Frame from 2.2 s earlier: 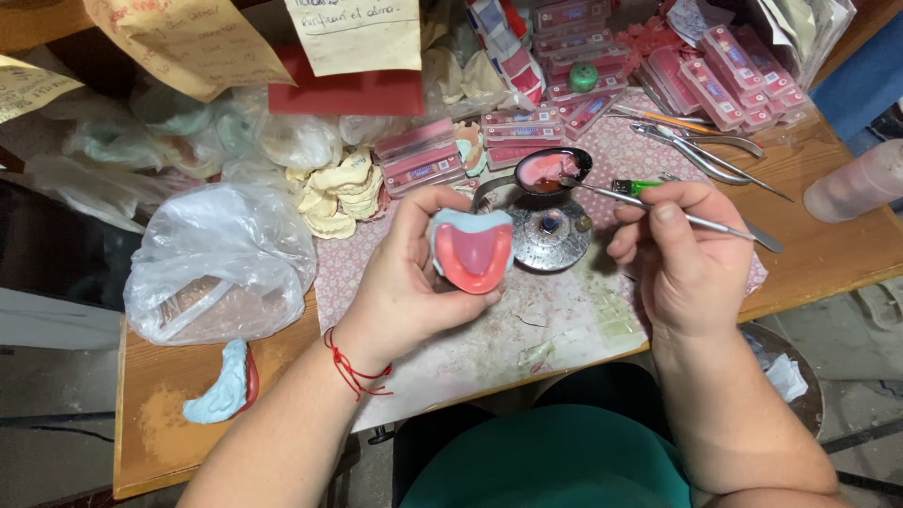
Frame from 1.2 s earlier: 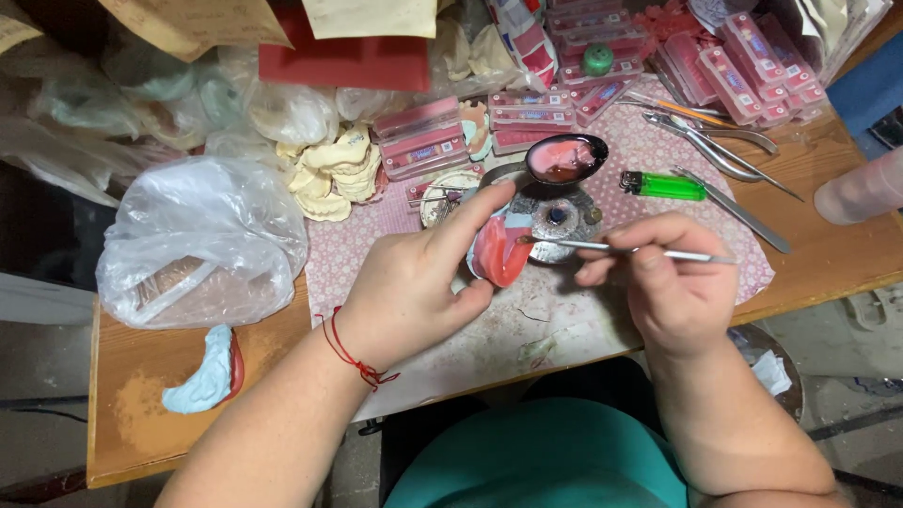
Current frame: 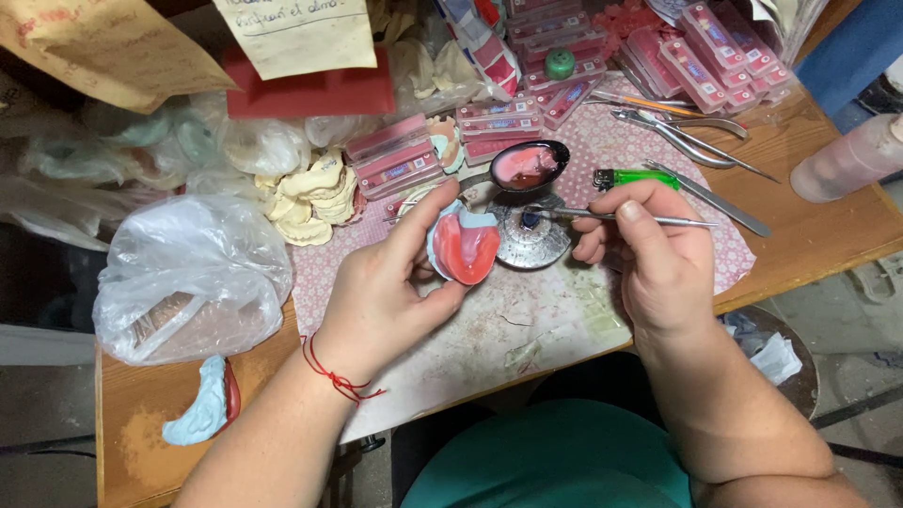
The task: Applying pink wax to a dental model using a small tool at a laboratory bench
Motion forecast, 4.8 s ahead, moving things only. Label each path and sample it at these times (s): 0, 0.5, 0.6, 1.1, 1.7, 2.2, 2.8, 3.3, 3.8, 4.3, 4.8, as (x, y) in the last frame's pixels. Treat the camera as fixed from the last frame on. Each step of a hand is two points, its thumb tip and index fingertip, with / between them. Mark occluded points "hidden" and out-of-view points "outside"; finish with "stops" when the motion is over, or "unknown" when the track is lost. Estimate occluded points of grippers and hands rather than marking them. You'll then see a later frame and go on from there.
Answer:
thin metal wax spatula: (618, 217) (623, 218) (623, 218) (623, 218) (623, 217) (623, 218) (623, 218) (624, 219) (585, 271) (582, 279) (579, 278)
left hand: (458, 291)/(454, 189) (455, 281)/(454, 191) (455, 282)/(454, 191) (455, 282)/(455, 193) (452, 286)/(458, 198) (455, 284)/(459, 199) (457, 284)/(459, 199) (457, 284)/(459, 199) (451, 289)/(464, 208) stops
right hand: (623, 203)/(602, 206) (627, 204)/(605, 208) (625, 205)/(604, 207) (625, 204)/(607, 208) (626, 203)/(607, 207) (625, 202)/(606, 206) (627, 203)/(606, 207) (624, 205)/(606, 207) (584, 273)/(558, 265) (581, 283)/(554, 275) (578, 282)/(553, 271)

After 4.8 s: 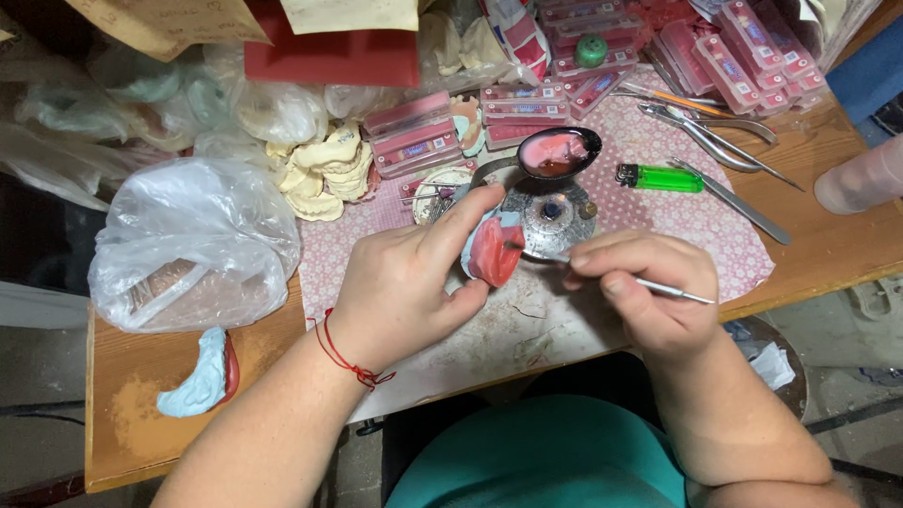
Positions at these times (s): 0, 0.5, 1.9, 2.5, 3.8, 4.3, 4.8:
blue dental model with pink wax rim: (492, 248) (493, 249) (491, 244) (490, 245) (489, 238) (481, 235) (477, 233)
thin metal wax spatula: (610, 274) (615, 265) (612, 276) (617, 261) (600, 282) (585, 309) (573, 299)
left hand: (474, 280)/(494, 193) (475, 281)/(495, 192) (474, 280)/(491, 190) (478, 282)/(490, 187) (483, 269)/(480, 199) (491, 264)/(463, 198) (486, 262)/(460, 197)
right hand: (609, 278)/(581, 265) (616, 268)/(589, 257) (611, 282)/(584, 267) (620, 268)/(594, 249) (601, 289)/(579, 274) (579, 333)/(558, 296) (574, 324)/(555, 296)

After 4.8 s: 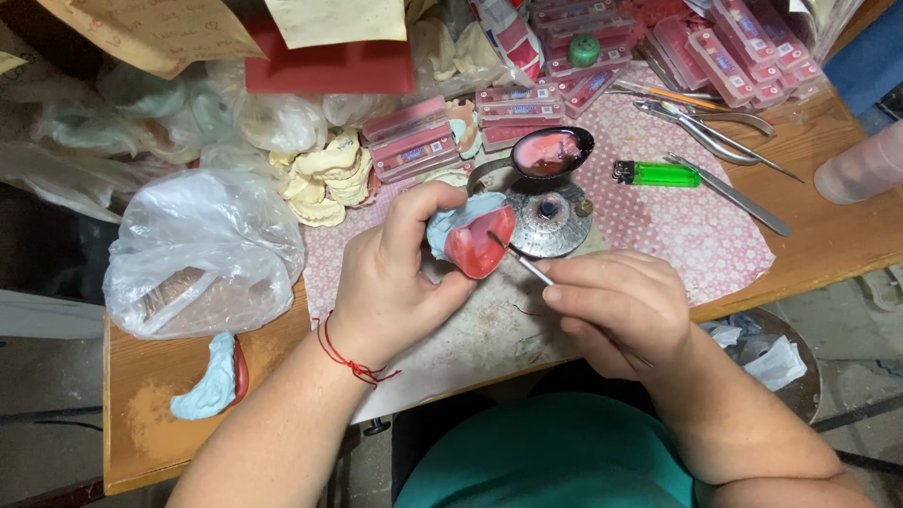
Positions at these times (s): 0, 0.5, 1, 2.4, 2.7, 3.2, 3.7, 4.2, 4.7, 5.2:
blue dental model with pink wax rim: (473, 234) (472, 235) (471, 234) (464, 215) (471, 225) (477, 227) (477, 228) (475, 230) (487, 239) (487, 241)
thin metal wax spatula: (567, 296) (563, 314) (560, 314) (682, 208) (633, 217) (636, 218) (637, 220) (637, 221) (620, 273) (605, 277)
left hand: (482, 262)/(454, 200) (480, 264)/(453, 196) (480, 261)/(451, 198) (477, 266)/(442, 179) (487, 267)/(453, 188) (489, 278)/(455, 188) (489, 278)/(458, 185) (491, 279)/(461, 186) (486, 282)/(487, 191) (480, 283)/(487, 197)
right hand: (568, 321)/(550, 294) (559, 356)/(542, 305) (557, 345)/(540, 308) (676, 203)/(672, 195) (637, 203)/(611, 203) (630, 211)/(618, 203) (632, 212)/(619, 205) (630, 214)/(621, 206) (626, 284)/(600, 266) (606, 287)/(584, 267)

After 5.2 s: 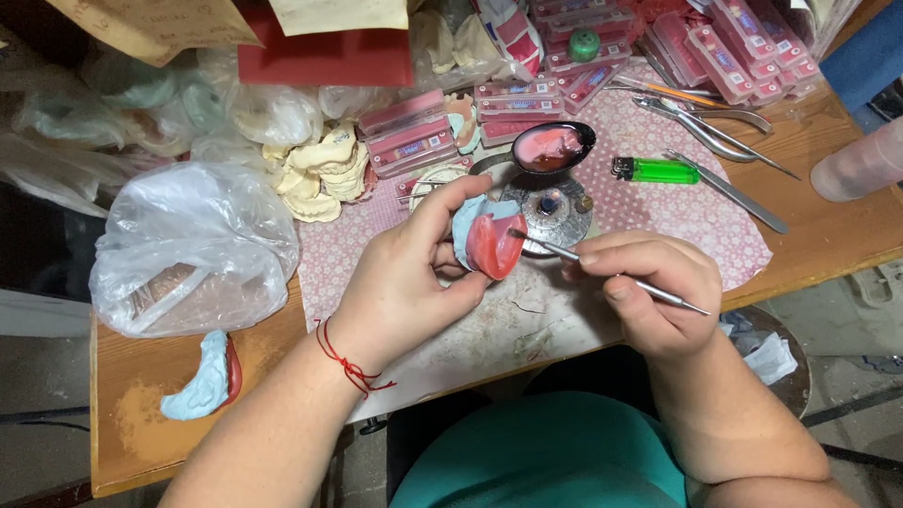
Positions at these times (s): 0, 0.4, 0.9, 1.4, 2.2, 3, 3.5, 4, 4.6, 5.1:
blue dental model with pink wax rim: (490, 237) (490, 237) (490, 236) (482, 242) (487, 235) (487, 239) (482, 259) stops
thin metal wax spatula: (610, 274) (611, 278) (605, 281) (648, 210) (646, 211) (644, 211) (642, 212) (643, 212) (595, 273) (590, 268)
left hand: (483, 279)/(490, 192) (480, 282)/(490, 190) (483, 282)/(492, 193) (498, 290)/(470, 208) (502, 296)/(494, 187) (501, 297)/(495, 172) (503, 320)/(493, 222) (489, 304)/(504, 225) (465, 298)/(493, 222) (477, 285)/(488, 218)
right hand: (612, 284)/(589, 264) (614, 286)/(589, 268) (608, 290)/(582, 274) (663, 195)/(640, 198) (656, 199)/(633, 200) (653, 199)/(634, 200) (652, 199)/(632, 201) (651, 199)/(631, 200) (602, 286)/(573, 274) (598, 279)/(572, 265)

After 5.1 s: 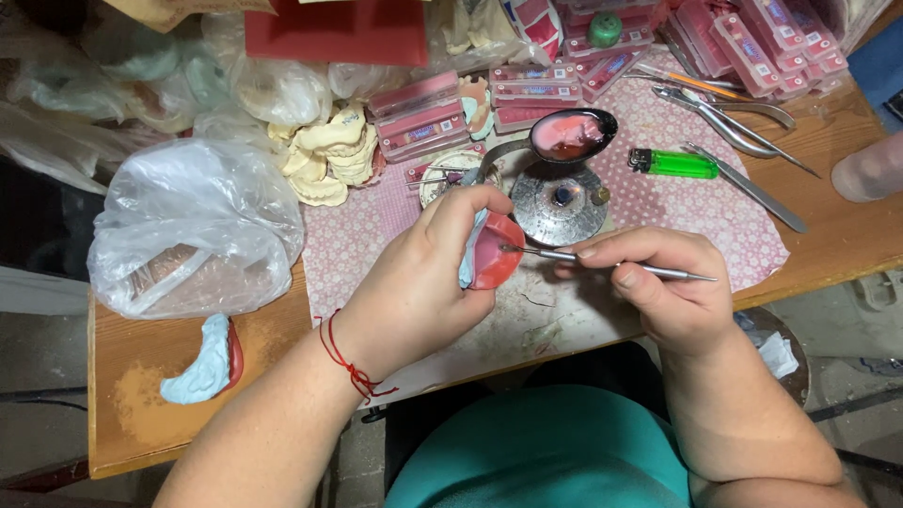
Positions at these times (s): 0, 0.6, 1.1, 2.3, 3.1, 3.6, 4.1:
blue dental model with pink wax rim: (491, 250) (490, 245) (497, 253) (487, 227) (501, 232) stops
thin metal wax spatula: (608, 264) (607, 276) (614, 263) (681, 165) (631, 233) (632, 239) (631, 245)
left hand: (490, 278)/(505, 209) (485, 277)/(500, 201) (491, 283)/(509, 211) (482, 267)/(486, 176) (480, 258)/(499, 199) (484, 259)/(500, 200) (485, 264)/(499, 199)
right hand: (617, 276)/(589, 260) (616, 290)/(589, 265) (621, 283)/(599, 266) (695, 153)/(667, 152) (641, 246)/(616, 228) (647, 248)/(621, 230) (644, 258)/(618, 237)

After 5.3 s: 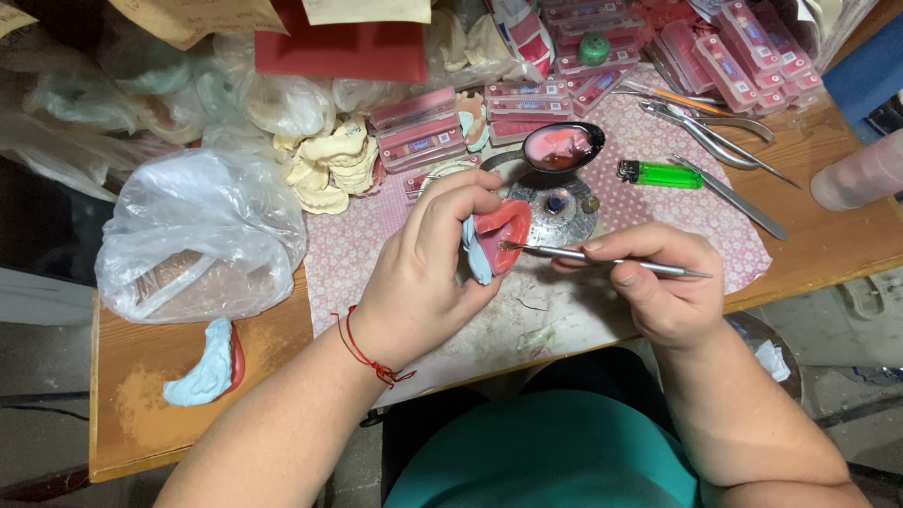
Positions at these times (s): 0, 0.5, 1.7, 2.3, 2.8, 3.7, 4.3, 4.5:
blue dental model with pink wax rim: (497, 238) (487, 228) (492, 234) (492, 235) (492, 233) (488, 228) stops
thin metal wax spatula: (607, 260) (653, 177) (601, 248) (599, 251) (603, 260) (647, 229) (652, 211) (651, 211)
left hand: (501, 258)/(494, 203) (496, 244)/(485, 192) (503, 245)/(488, 198) (498, 249)/(488, 198) (494, 253)/(490, 199) (499, 249)/(485, 192) (509, 259)/(483, 185) (510, 260)/(485, 184)
right hand: (616, 273)/(593, 251) (669, 168)/(649, 166) (607, 258)/(589, 240) (606, 266)/(587, 246) (610, 275)/(588, 260) (661, 239)/(629, 215) (649, 201)/(635, 199) (648, 201)/(636, 198)

